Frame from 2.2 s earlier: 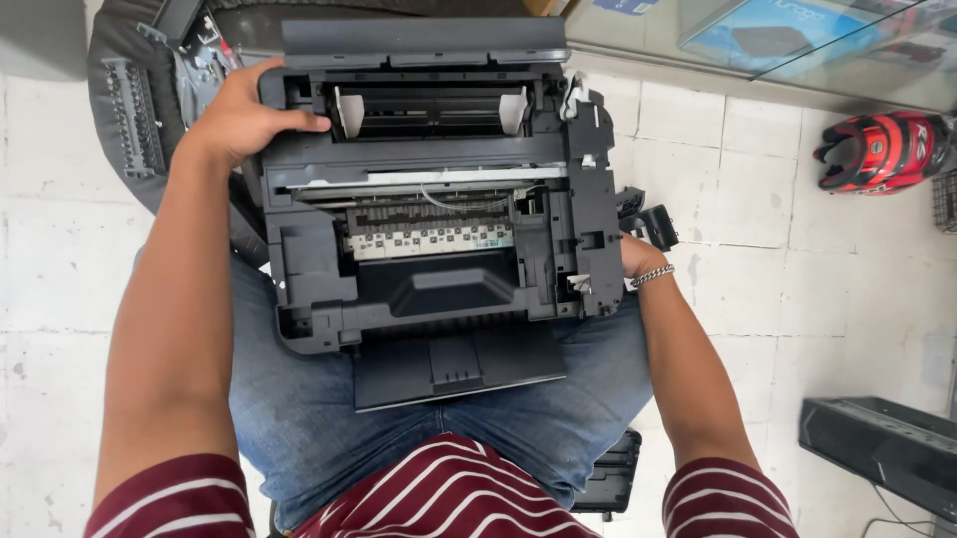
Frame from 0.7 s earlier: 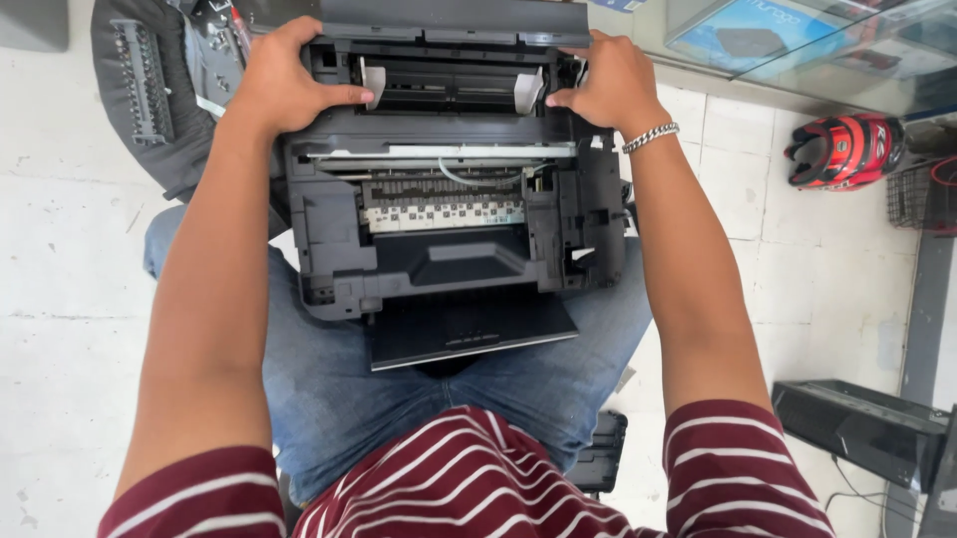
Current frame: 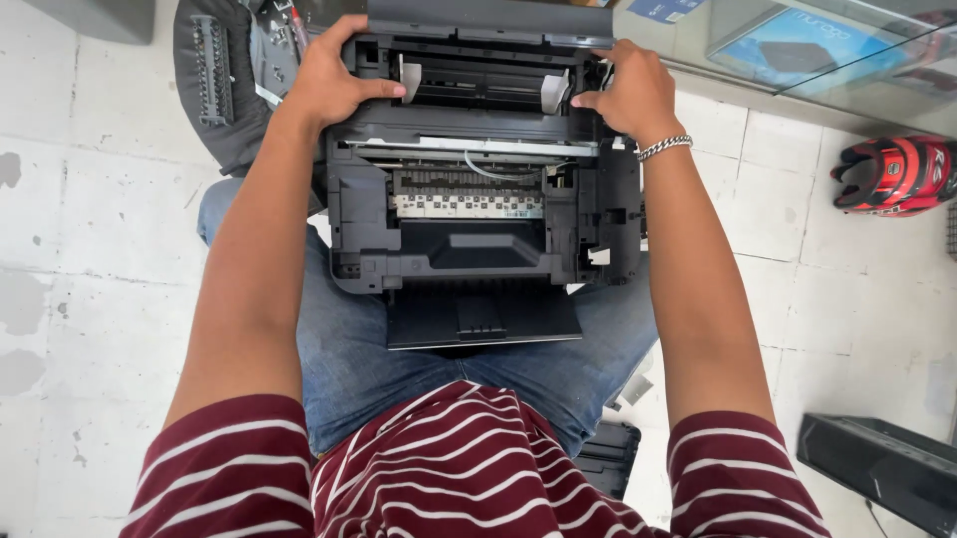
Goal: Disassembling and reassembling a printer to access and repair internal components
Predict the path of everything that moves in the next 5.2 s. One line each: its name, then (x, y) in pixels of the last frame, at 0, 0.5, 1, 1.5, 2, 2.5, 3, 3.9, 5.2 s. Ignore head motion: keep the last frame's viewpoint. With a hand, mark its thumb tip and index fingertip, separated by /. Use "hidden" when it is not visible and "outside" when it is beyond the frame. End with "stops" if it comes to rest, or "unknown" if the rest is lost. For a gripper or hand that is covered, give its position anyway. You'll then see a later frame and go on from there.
black inkjet printer: (476, 176) (473, 178) (475, 178) (475, 179) (480, 177) (480, 177) (484, 180) (490, 186) (526, 214)
small dark plastic cover piece: hidden hidden (690, 223) (663, 238) (669, 237) (664, 237) (664, 238) (651, 280) (620, 284)
left hand: (402, 94)/(382, 33) (401, 89)/(376, 37) (398, 92)/(355, 17) (327, 135)/(321, 120) (367, 203)/(334, 166) (594, 348)/(601, 327) (572, 298)/(570, 278) (569, 273)/(566, 275) (596, 303)/(597, 299)
right hand: (572, 102)/(596, 52) (572, 105)/(603, 61) (754, 155)/(711, 163) (714, 211)/(677, 211) (700, 254)/(695, 224) (673, 251)/(691, 231) (673, 251)/(686, 245) (649, 293)/(666, 287) (603, 299)/(636, 267)

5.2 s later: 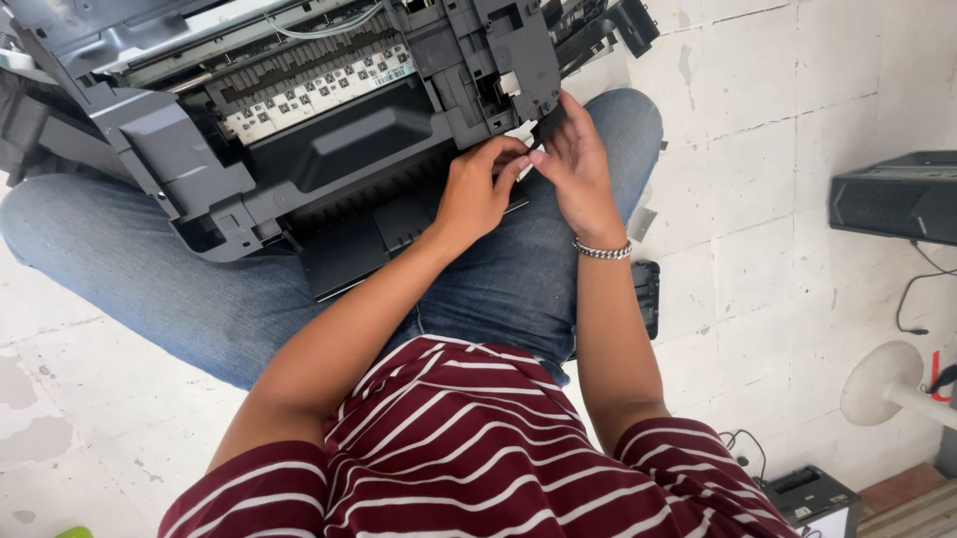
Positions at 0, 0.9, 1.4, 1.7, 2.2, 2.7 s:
left hand: (526, 160)/(527, 153) (528, 156)/(517, 144) (524, 152)/(512, 139) (537, 167)/(531, 147) (575, 148)/(549, 138) (569, 141)/(539, 129)
right hand: (533, 151)/(562, 92) (556, 116)/(551, 100) (542, 106)/(539, 88) (551, 104)/(547, 86) (557, 98)/(553, 83) (575, 117)/(573, 117)

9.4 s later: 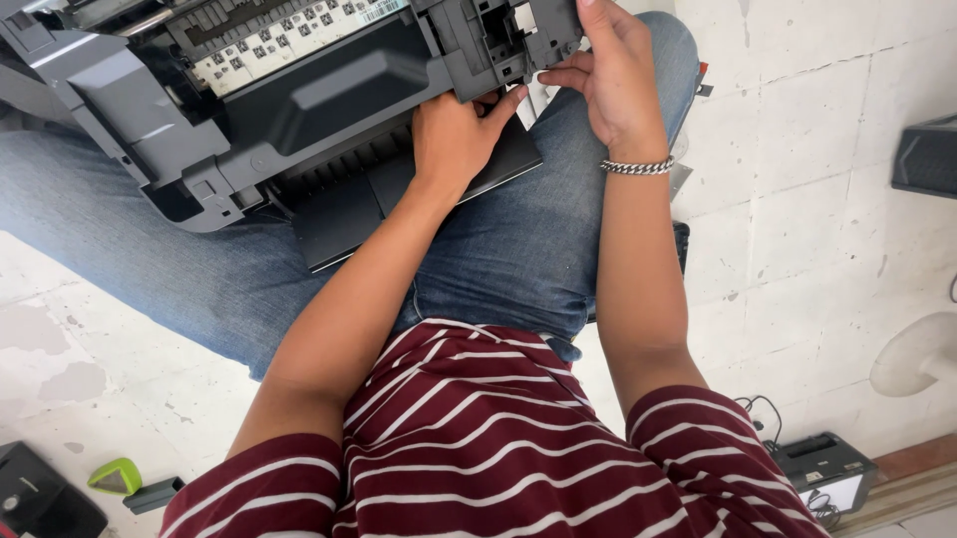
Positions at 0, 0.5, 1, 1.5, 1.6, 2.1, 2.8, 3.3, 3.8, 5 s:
black inkjet printer: (299, 24) (300, 21) outside outside (255, 2) outside outside stops
left hand: (522, 93)/(490, 111) (523, 96)/(484, 120) (477, 205)/(467, 155) outside outside outside outside outside (18, 104)/outside (26, 101)/(11, 87)
right hand: outside/(559, 13) outside/(566, 3) outside outside outside outside outside outside outside outside

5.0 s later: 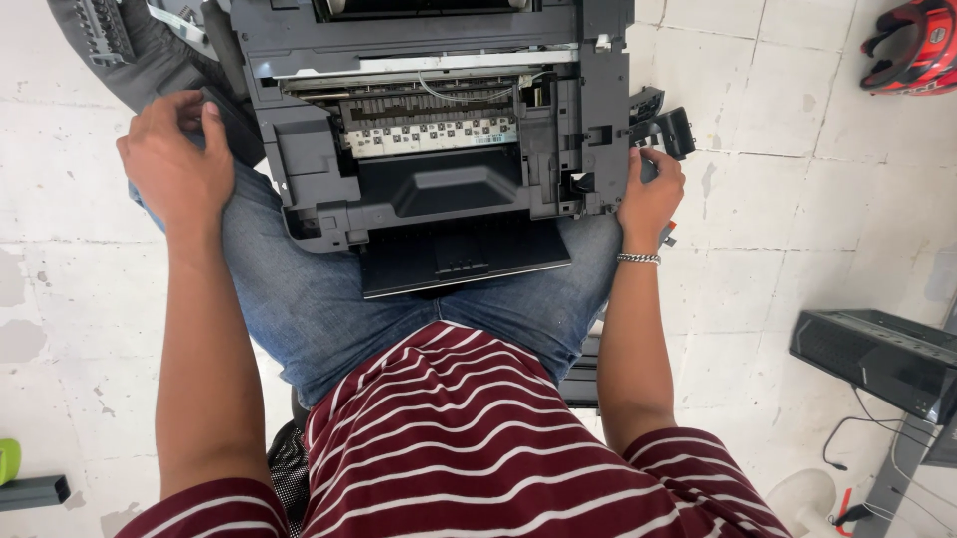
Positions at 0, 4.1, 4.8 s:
black inkjet printer: (440, 108) (438, 98) (437, 88)
left hand: (206, 112)/(199, 99) outside outside
right hand: (636, 151)/(642, 151) (648, 85)/(665, 68) outside

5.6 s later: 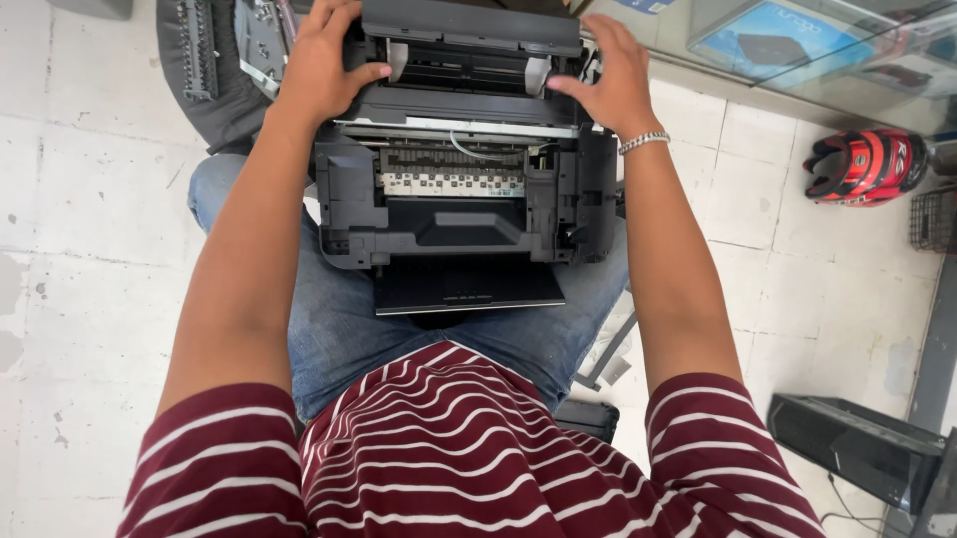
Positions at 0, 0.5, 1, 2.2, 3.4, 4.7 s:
left hand: (387, 69)/(361, 10) (386, 70)/(359, 20) (388, 68)/(359, 15) (318, 139)/(288, 102) (317, 156)/(322, 156) (329, 143)/(298, 134)
right hand: (553, 75)/(587, 30) (603, 123)/(595, 113) (618, 122)/(604, 116) (578, 127)/(598, 98) (626, 169)/(609, 169) (643, 193)/(598, 189)

